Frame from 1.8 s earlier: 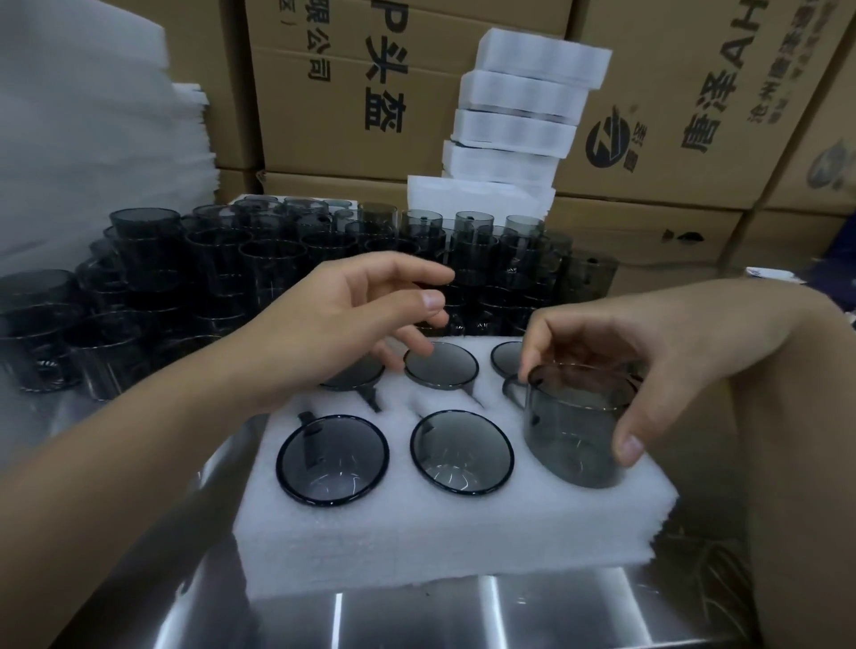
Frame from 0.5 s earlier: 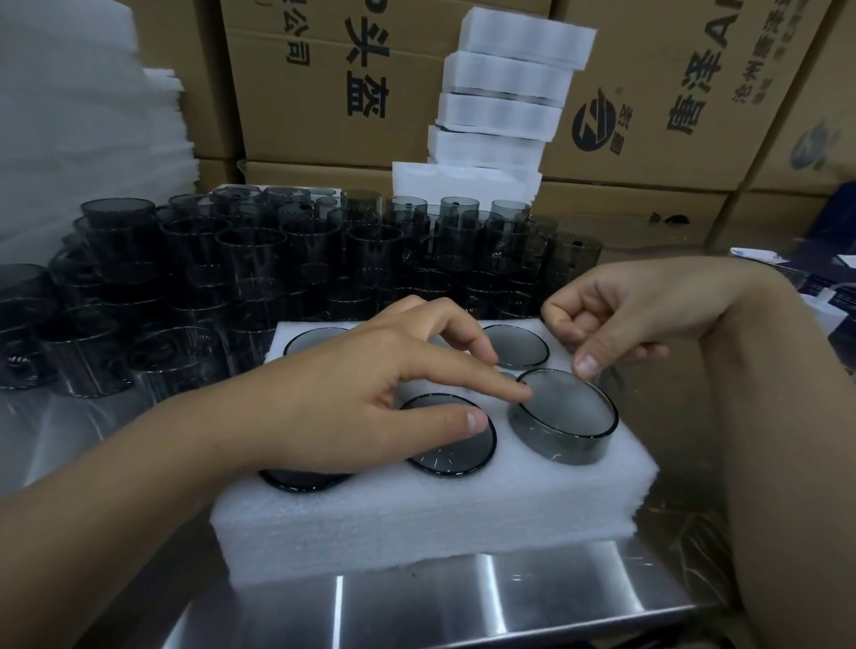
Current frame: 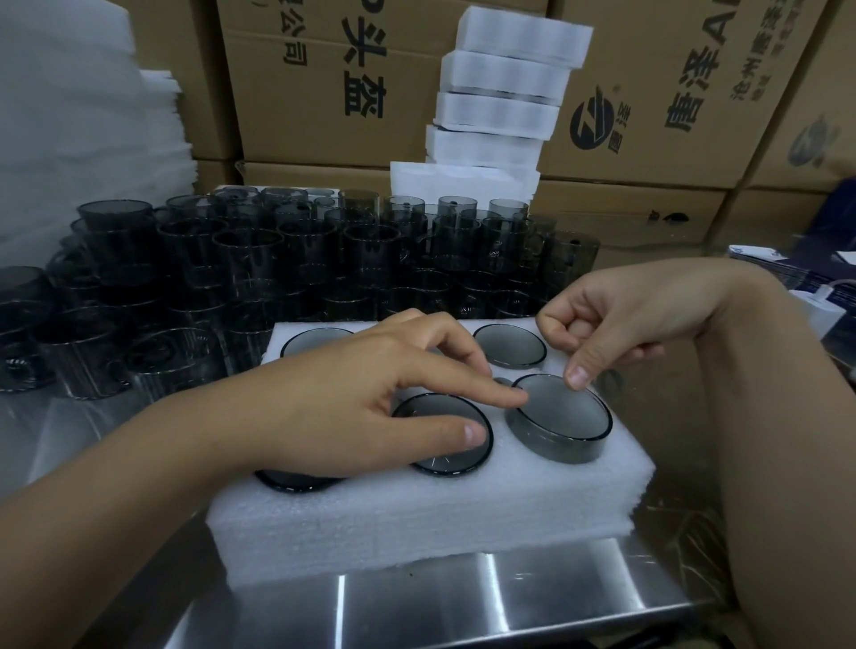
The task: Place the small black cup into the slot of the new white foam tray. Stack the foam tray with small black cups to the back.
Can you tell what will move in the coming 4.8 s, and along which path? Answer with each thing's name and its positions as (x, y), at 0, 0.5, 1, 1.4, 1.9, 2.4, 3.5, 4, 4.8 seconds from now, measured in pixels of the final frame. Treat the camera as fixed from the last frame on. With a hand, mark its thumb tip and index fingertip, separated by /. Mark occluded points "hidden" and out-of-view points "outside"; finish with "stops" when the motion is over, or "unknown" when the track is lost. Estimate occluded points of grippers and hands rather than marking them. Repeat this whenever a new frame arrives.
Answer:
white foam tray: (432, 478) (432, 478) (432, 478) (423, 458) (404, 192) (253, 82) (270, 161) (262, 168) (262, 168)
small black glass cup: (559, 416) (555, 424) (557, 425) (562, 446) (374, 172) (298, 62) (305, 146) hidden hidden
white foam tray: (464, 183) (464, 183) (464, 183) (464, 183) (464, 183) (464, 183) (464, 183) (473, 93) (412, 207)
left hand: (486, 440)/(548, 407) (492, 455)/(549, 413) (478, 436)/(526, 411) (316, 607)/(419, 466) (208, 212)/(302, 34) (181, 73)/(184, 56) (248, 131)/(271, 140) (329, 108)/(365, 82) (313, 297)/(283, 265)
right hand: (573, 386)/(590, 347) (562, 409)/(591, 354) (565, 411)/(576, 378) (521, 527)/(425, 426) (526, 272)/(429, 158) (306, 104)/(317, 80) (477, 193)/(465, 173) (502, 100)/(484, 86) (459, 301)/(485, 279)

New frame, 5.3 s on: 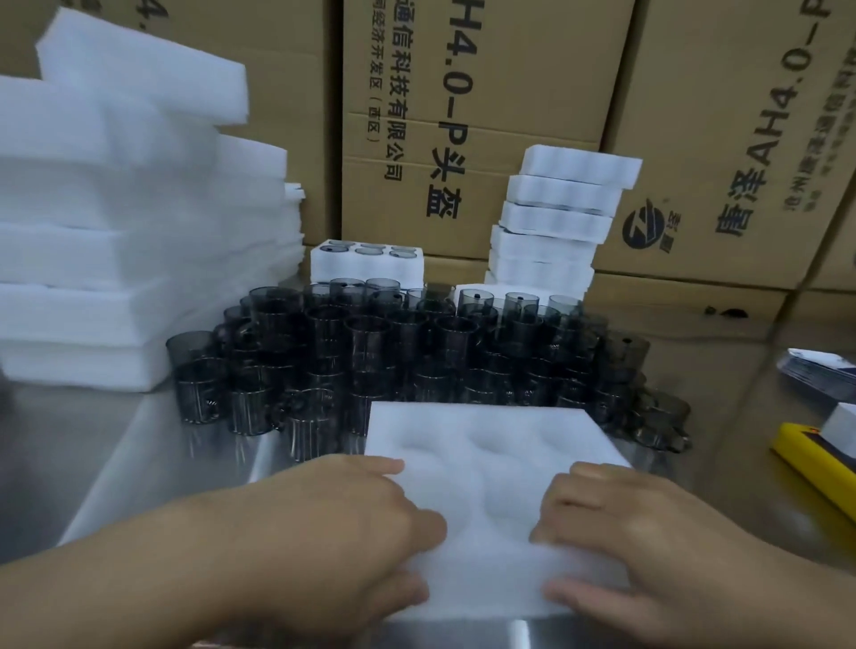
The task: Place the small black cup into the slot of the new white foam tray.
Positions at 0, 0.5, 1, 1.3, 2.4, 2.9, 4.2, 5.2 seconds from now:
white foam tray: (495, 506) (520, 507) (518, 482) stops
small black glass cup: hidden hidden hidden hidden (490, 313) (489, 332) (497, 331) (436, 387)
left hand: (455, 571)/(422, 554) (455, 575)/(458, 545) (490, 441)/(498, 436) (483, 425)/(498, 442) (459, 304)/(484, 319) (468, 316)/(491, 333) (480, 312)/(493, 318) (436, 414)/(470, 354)
right hand: (538, 603)/(540, 573) (480, 438)/(479, 436) (502, 395)/(477, 396) (499, 387)/(495, 389) (506, 327)/(505, 327) (491, 352)/(508, 302) (498, 357)/(508, 298) (482, 390)/(455, 351)

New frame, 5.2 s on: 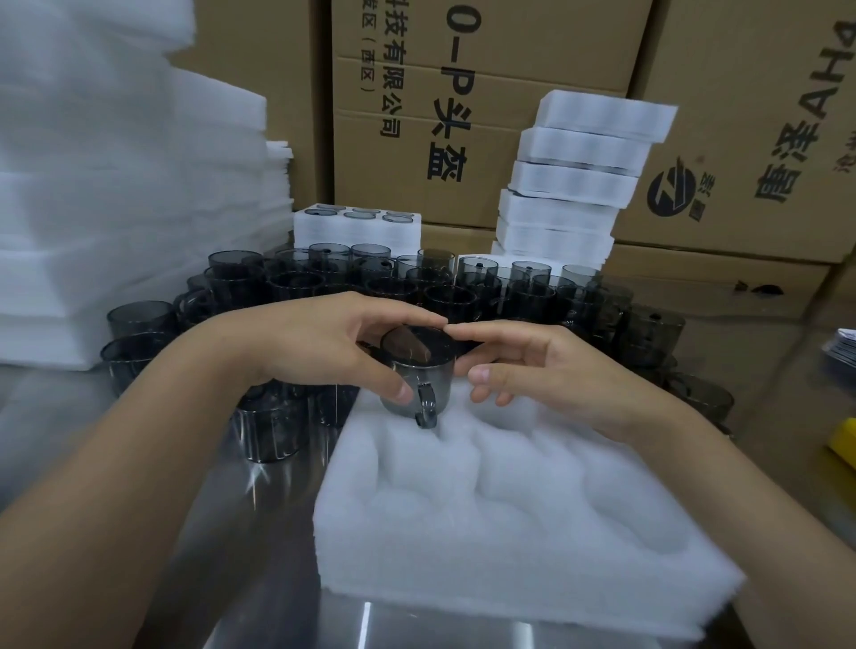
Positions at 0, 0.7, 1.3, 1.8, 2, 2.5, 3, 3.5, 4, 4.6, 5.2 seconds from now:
white foam tray: (515, 506) (515, 506) (515, 506) (515, 506) (515, 506) (515, 506) (515, 506) (529, 481) (522, 487) stops
small black glass cup: (417, 371) (417, 382) (420, 395) (422, 395) (426, 395) (431, 403) (431, 401) (435, 390) (447, 395) stops
small black glass cup: hidden hidden hidden hidden hidden hidden (595, 349) (573, 295) (497, 301) (499, 301) (491, 315)
left hand: (415, 405)/(462, 329) (428, 360)/(431, 349) (424, 404)/(433, 386) (427, 419)/(422, 395) (435, 421)/(425, 402) (436, 430)/(432, 404) (438, 428)/(444, 369) (446, 414)/(453, 364) (468, 298)/(460, 281) (479, 343)/(469, 290) (469, 359)/(462, 287)
right hand: (474, 375)/(442, 326) (459, 377)/(438, 349) (460, 392)/(441, 393) (537, 302)/(523, 310) (574, 326)/(578, 345) (581, 381)/(589, 405) (581, 322)/(603, 349) (598, 274)/(592, 299) (515, 307)/(508, 325) (513, 316)/(520, 314) (494, 345)/(522, 296)

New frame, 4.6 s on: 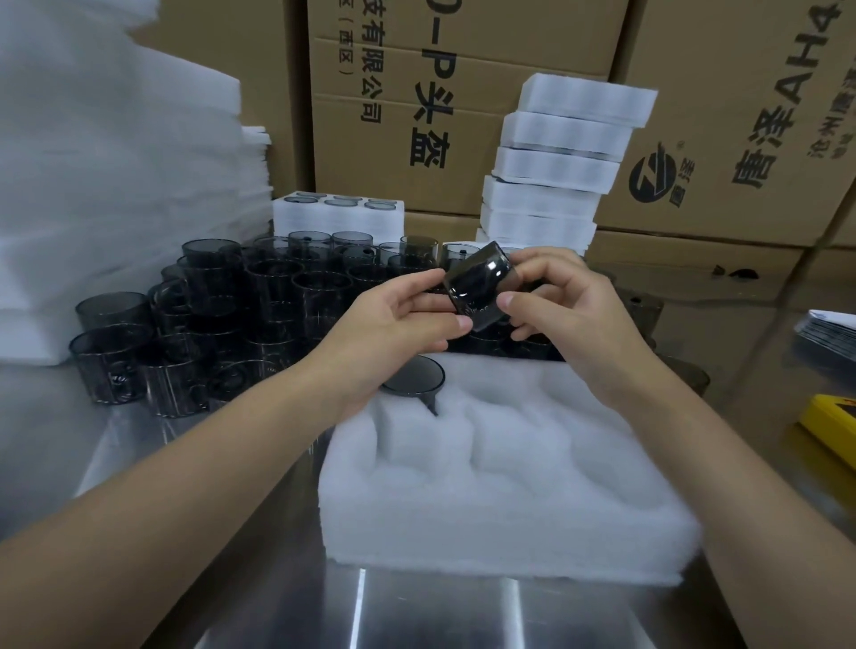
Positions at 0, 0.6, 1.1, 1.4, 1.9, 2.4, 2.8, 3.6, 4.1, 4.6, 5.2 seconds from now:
small black glass cup: (480, 285) (473, 300) (483, 311) (485, 306) (470, 312) (453, 312) (484, 298) (505, 360) (497, 365) (497, 374) (496, 375)
left hand: (461, 327)/(451, 275) (452, 344)/(443, 272) (508, 369)/(473, 245) (488, 322)/(487, 278) (432, 294)/(467, 303) (414, 293)/(451, 284) (441, 342)/(449, 266) (458, 375)/(481, 320) (457, 373)/(484, 328) (457, 375)/(494, 335) (433, 357)/(483, 362)
right hand: (495, 300)/(501, 297) (476, 329)/(503, 280) (496, 279)/(490, 319) (516, 253)/(495, 315) (464, 303)/(478, 287) (449, 360)/(447, 271) (502, 328)/(477, 244) (509, 372)/(471, 319) (489, 392)/(442, 324) (481, 382)/(451, 347) (511, 358)/(495, 347)

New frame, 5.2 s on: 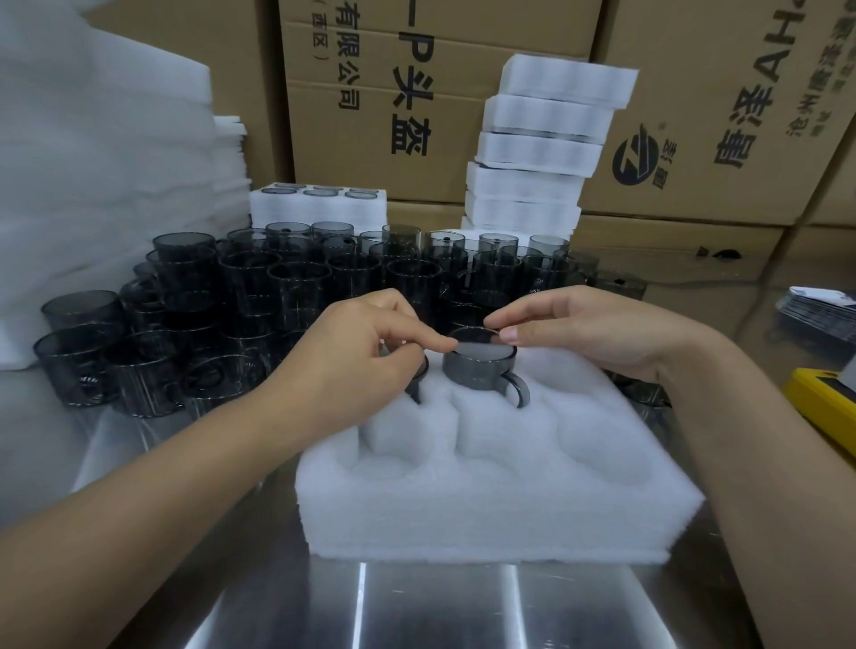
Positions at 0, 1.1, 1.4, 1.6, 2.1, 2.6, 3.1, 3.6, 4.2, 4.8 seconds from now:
small black glass cup: (479, 360) (480, 367) (494, 375) (480, 368) stops
small black glass cup: (619, 289) (619, 289) (619, 289) (617, 289) (613, 290) (618, 267) (477, 249) (468, 268) (472, 280) (482, 266)
left hand: (414, 344)/(465, 347) (436, 343)/(458, 381) (473, 351)/(477, 391) (456, 318)/(498, 338) (426, 297)/(472, 299) (427, 296)/(473, 298) (442, 270)/(471, 263) (425, 237)/(459, 266) (432, 244)/(454, 265) (441, 267)/(451, 257)
right hand: (494, 342)/(479, 333) (486, 364)/(477, 347) (483, 364)/(476, 349) (545, 245)/(538, 238) (603, 300)/(624, 283) (625, 276)/(625, 251) (494, 269)/(501, 251) (475, 298)/(482, 203) (475, 294)/(464, 234) (483, 270)/(488, 221)

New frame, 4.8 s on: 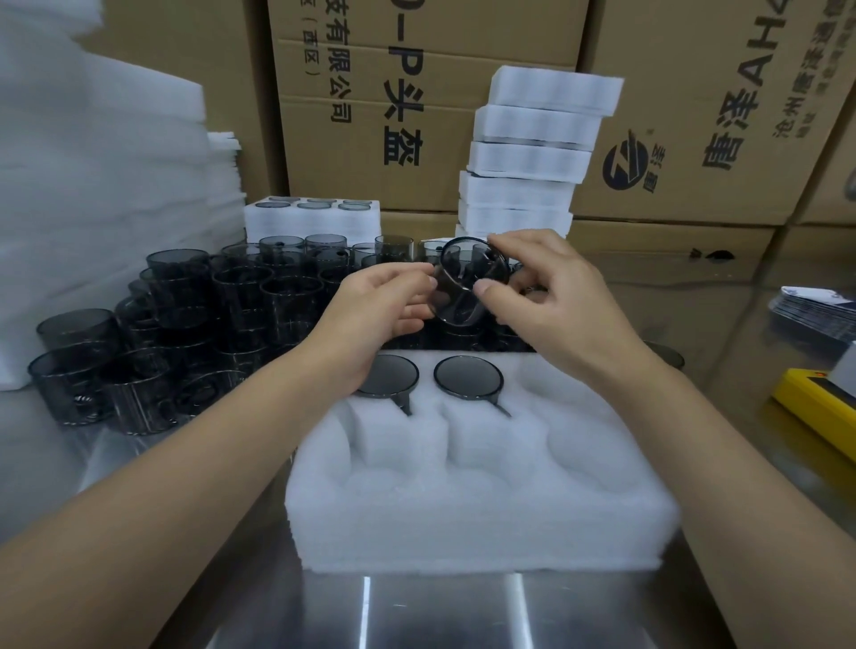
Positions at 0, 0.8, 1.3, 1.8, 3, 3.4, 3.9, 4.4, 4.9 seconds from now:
small black glass cup: (468, 278) (542, 324) (554, 367) (551, 369) (554, 373) (553, 378) stops
left hand: (431, 278)/(440, 268) (476, 335)/(506, 302) (491, 365)/(536, 323) (491, 375)/(536, 336) (487, 376)/(533, 356) (498, 383)/(533, 376) (494, 367)/(521, 354) (404, 310)/(391, 268) (418, 289)/(399, 277)
right hand: (471, 281)/(475, 233) (511, 289)/(554, 296) (513, 361)/(549, 333) (501, 371)/(569, 373) (574, 351)/(579, 362) (571, 364)/(574, 373) (560, 359)/(575, 373) (477, 306)/(498, 330) (473, 279)/(495, 319)

